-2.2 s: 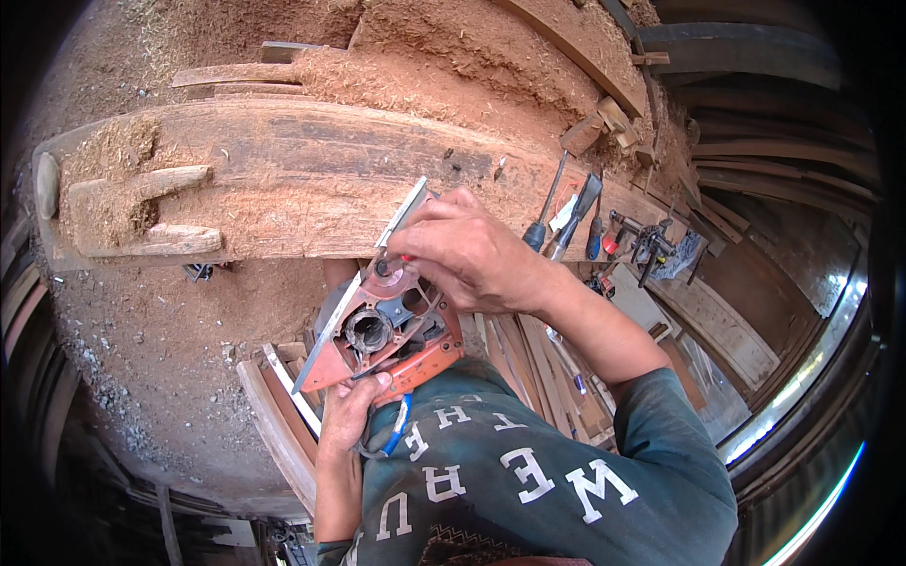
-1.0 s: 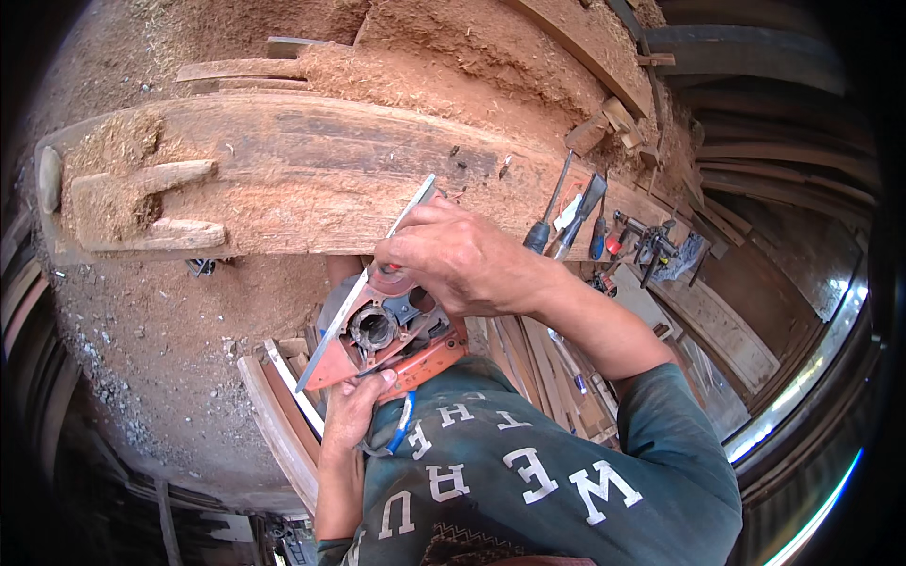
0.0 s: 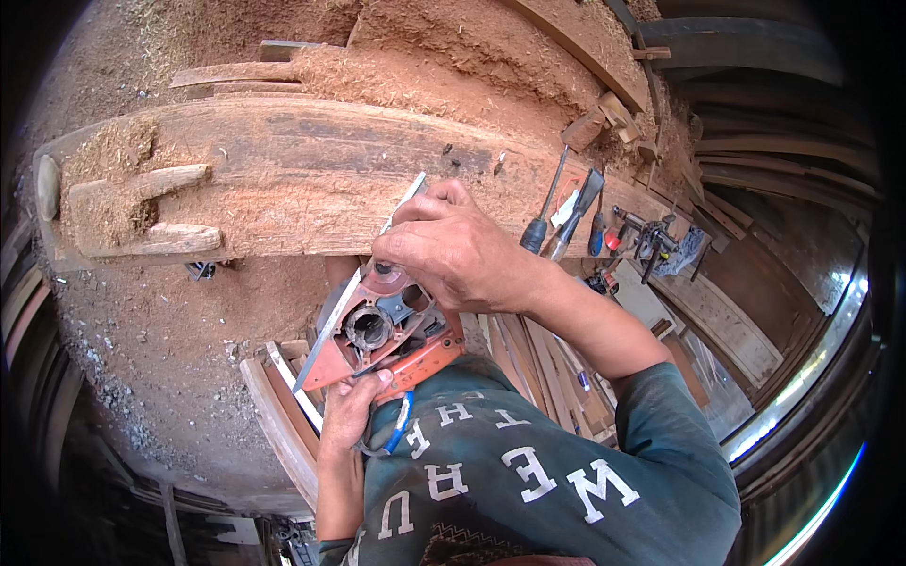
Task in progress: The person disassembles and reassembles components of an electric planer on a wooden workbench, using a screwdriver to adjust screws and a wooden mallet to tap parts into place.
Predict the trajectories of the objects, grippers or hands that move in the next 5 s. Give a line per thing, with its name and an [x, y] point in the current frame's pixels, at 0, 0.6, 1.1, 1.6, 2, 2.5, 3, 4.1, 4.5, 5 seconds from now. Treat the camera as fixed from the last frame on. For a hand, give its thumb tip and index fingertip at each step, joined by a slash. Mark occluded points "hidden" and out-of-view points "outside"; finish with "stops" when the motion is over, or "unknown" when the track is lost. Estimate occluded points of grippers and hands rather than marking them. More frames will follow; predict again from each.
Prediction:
small clear screwdriver with red shaft: hidden hidden hidden [405, 238] [408, 237] [411, 236] hidden hidden hidden [391, 260]

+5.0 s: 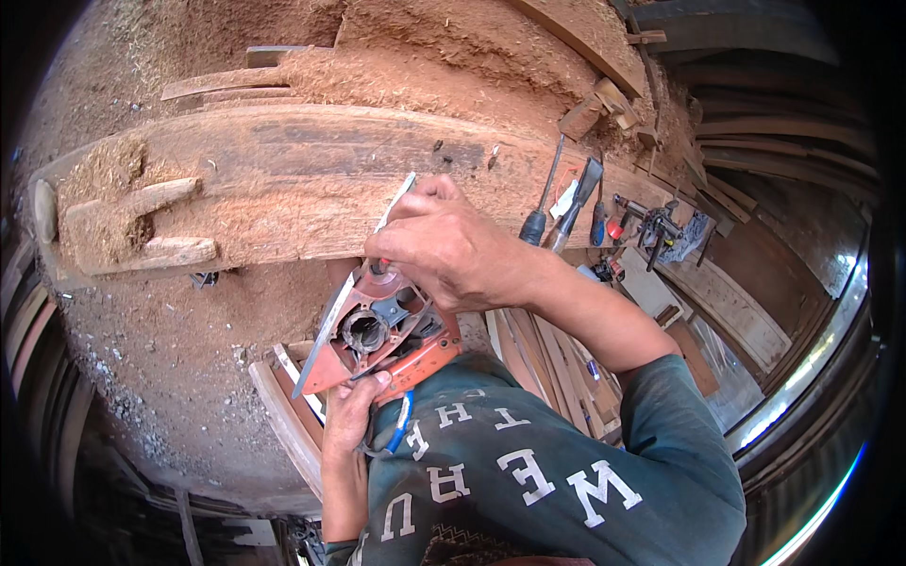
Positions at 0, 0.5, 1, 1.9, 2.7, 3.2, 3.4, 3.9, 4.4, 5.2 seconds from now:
right hand: [402, 266]/[385, 256] [394, 271]/[382, 259] [397, 273]/[377, 266] [401, 276]/[375, 256] [403, 276]/[378, 260] [411, 277]/[386, 260] [403, 281]/[378, 266] [408, 281]/[374, 268] [398, 285]/[362, 271] [397, 281]/[378, 273]

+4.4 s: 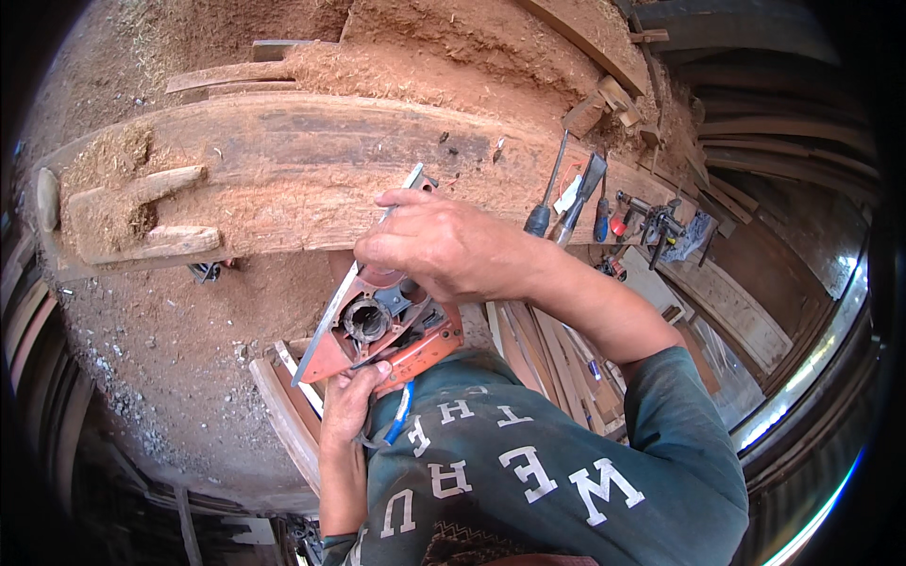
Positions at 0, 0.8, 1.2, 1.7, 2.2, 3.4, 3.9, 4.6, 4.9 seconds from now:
right hand: [403, 274]/[368, 259] [403, 270]/[383, 261] [403, 275]/[386, 268] [399, 282]/[370, 263] [392, 270]/[385, 257] [399, 278]/[380, 266] [393, 261]/[378, 249] [387, 275]/[367, 255] [395, 276]/[384, 262]

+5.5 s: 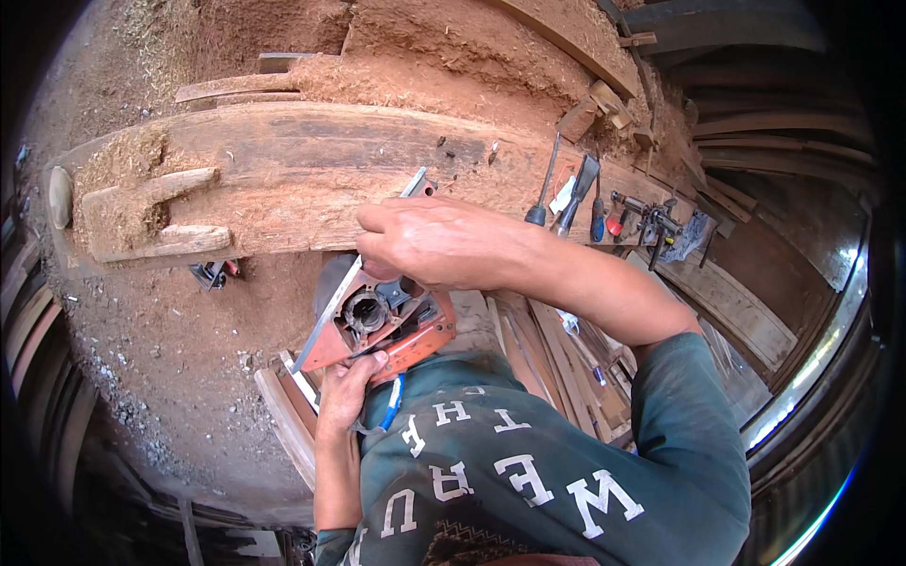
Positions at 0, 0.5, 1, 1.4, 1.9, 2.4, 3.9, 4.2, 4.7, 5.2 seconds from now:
orange electric planer body: [382, 300] [382, 299] [390, 297] [394, 296] [394, 294] stops
left hand: [378, 355]/[377, 338] [384, 351]/[390, 338] [388, 352]/[388, 332] [393, 349]/[398, 337] [393, 347]/[397, 332] stops
right hand: [388, 273]/[383, 256] [383, 265]/[380, 251] [397, 269]/[388, 253] [389, 263]/[382, 249] [388, 264]/[383, 247] [385, 259]/[383, 240] [411, 261]/[412, 251] [414, 254]/[416, 244] [401, 269]/[401, 256] [405, 261]/[397, 246]

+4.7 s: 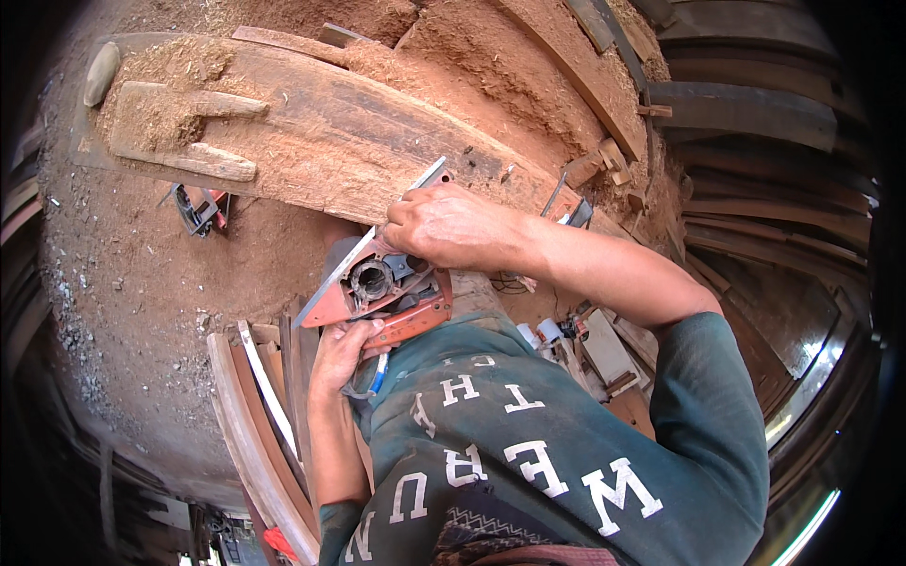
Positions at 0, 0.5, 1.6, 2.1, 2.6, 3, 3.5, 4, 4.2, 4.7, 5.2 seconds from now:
orange electric planer body: [388, 272] [384, 276] [390, 272] [389, 274] [386, 276] [387, 277] [379, 278] [373, 273] [371, 261] [382, 212] [417, 278]
small clear screwdriver with red shaft: hidden hidden hidden hidden hidden hidden hidden hidden [476, 124] [482, 183] [513, 199]
left hand: [377, 322]/[381, 310] [378, 320]/[383, 313] [377, 322]/[380, 308] [378, 320]/[383, 311] [378, 319]/[384, 313] [377, 320]/[385, 314] [379, 320]/[387, 316] [378, 318]/[388, 315] [378, 326]/[388, 317] [363, 341]/[400, 327] [391, 295]/[395, 270]
right hand: [409, 248]/[411, 237] [413, 243]/[409, 228] [408, 235]/[407, 221] [414, 241]/[410, 229] [410, 242]/[407, 228] [410, 240]/[407, 226] [408, 241]/[407, 228] [415, 210]/[417, 202] [500, 135]/[487, 126] [498, 204]/[489, 195] [523, 223]/[513, 204]

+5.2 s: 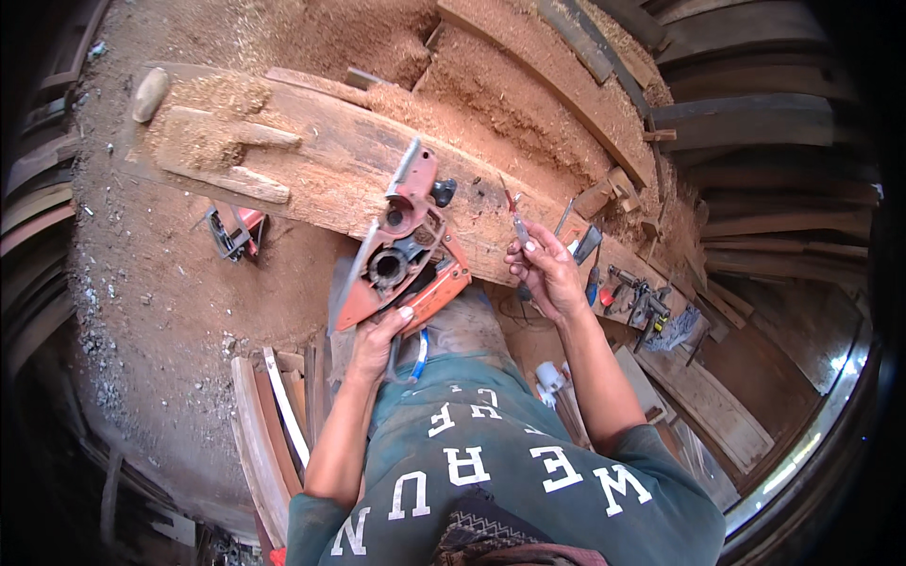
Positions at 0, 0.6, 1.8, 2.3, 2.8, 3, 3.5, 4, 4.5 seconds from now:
orange electric planer body: [403, 252] [458, 245] [471, 230] stops
small clear screwdriver with red shaft: [517, 221] [531, 196] [497, 216] [515, 220] [512, 232] stops
small white piece of paper: hidden hidden hidden [411, 301] [437, 289] [432, 275] [395, 225] [383, 200] [385, 202]
left hand: [407, 311]/[411, 291] [444, 277]/[441, 265] [398, 348]/[405, 337] [415, 304]/[402, 285] [440, 288]/[432, 266] [430, 285]/[421, 261] [393, 231]/[386, 214] [379, 200]/[365, 183] [384, 203]/[369, 183]
right hand: [527, 242]/[518, 227] [528, 211]/[523, 212] [493, 232]/[501, 223] [507, 236]/[516, 218] [456, 286]/[458, 266] [452, 271]/[455, 251] [458, 238]/[462, 223] [462, 213]/[465, 205] [457, 215]/[462, 204]

